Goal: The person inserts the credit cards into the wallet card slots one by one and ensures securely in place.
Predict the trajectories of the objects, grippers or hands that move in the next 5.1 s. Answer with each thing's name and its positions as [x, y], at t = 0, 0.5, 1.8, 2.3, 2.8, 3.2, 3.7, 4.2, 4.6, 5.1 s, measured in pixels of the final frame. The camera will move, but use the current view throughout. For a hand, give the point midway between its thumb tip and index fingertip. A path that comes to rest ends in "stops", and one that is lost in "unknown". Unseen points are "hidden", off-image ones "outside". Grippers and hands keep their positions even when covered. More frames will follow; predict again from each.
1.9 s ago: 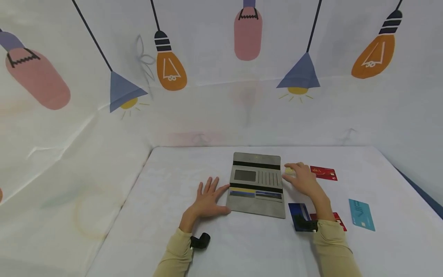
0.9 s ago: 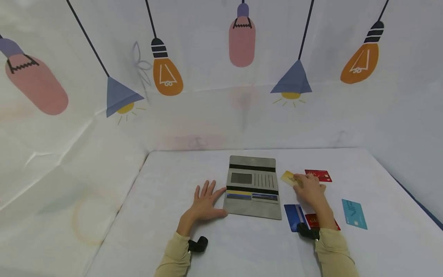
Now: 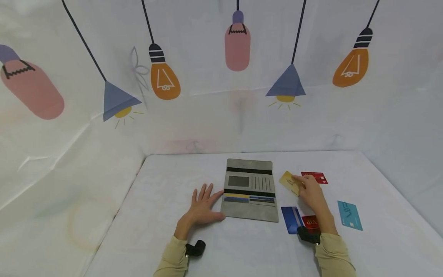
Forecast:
gold credit card: [291, 183] [290, 183] [264, 195] [262, 195] stops
right hand: [300, 182] [298, 179] [269, 191] [267, 193] [266, 192] [265, 195] [259, 203] [259, 204] [259, 200] [261, 195]

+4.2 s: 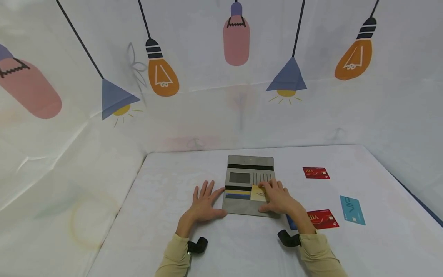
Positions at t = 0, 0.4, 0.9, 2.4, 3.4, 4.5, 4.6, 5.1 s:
right hand: [260, 201] [260, 197] [262, 192] [259, 205] [259, 199] [260, 202] stops

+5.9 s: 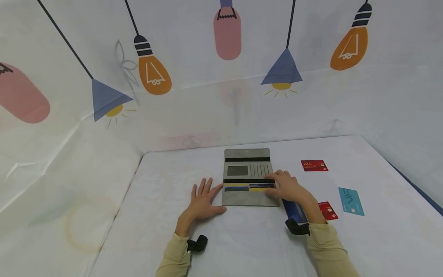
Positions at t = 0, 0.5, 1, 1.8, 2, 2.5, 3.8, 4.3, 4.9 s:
red VIP card: [314, 165] [314, 165] [313, 166] [307, 172] [307, 172] [305, 174] [291, 167] [278, 166] [270, 169]
right hand: [266, 187] [292, 174] [317, 168] [315, 175] [315, 177] [313, 179] [296, 171] [280, 171] [273, 173]

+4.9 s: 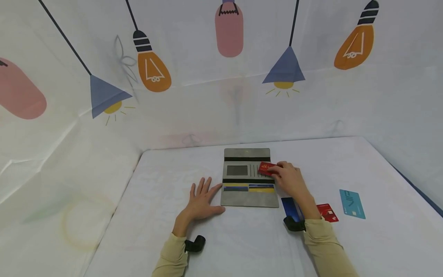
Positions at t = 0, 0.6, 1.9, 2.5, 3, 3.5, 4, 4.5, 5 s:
red VIP card: [271, 169] [263, 171] [250, 170] [248, 170] [244, 170] [241, 170] stops
right hand: [273, 174] [266, 176] [255, 172] [256, 172] [252, 172] [248, 172] [254, 175] [266, 182] [280, 196]

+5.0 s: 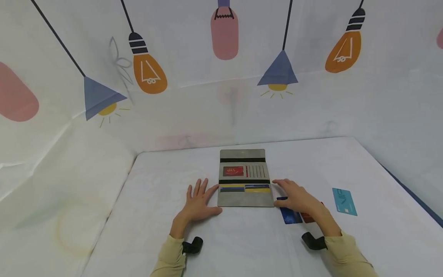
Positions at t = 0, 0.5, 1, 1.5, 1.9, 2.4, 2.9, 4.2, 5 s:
dark blue credit card: [289, 212] [295, 213] [299, 211] [299, 199] [298, 198] [296, 198] [294, 197] [259, 163] [256, 170]
right hand: [275, 195] [292, 205] [295, 205] [299, 200] [298, 200] [295, 202] [295, 203] [263, 174] [258, 180]

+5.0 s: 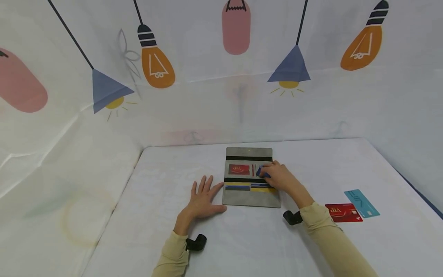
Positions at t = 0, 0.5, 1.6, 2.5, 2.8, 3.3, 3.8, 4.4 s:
right hand: [265, 180] [264, 180] [264, 178] [270, 177] [274, 178] [274, 177] [272, 177] [265, 176]

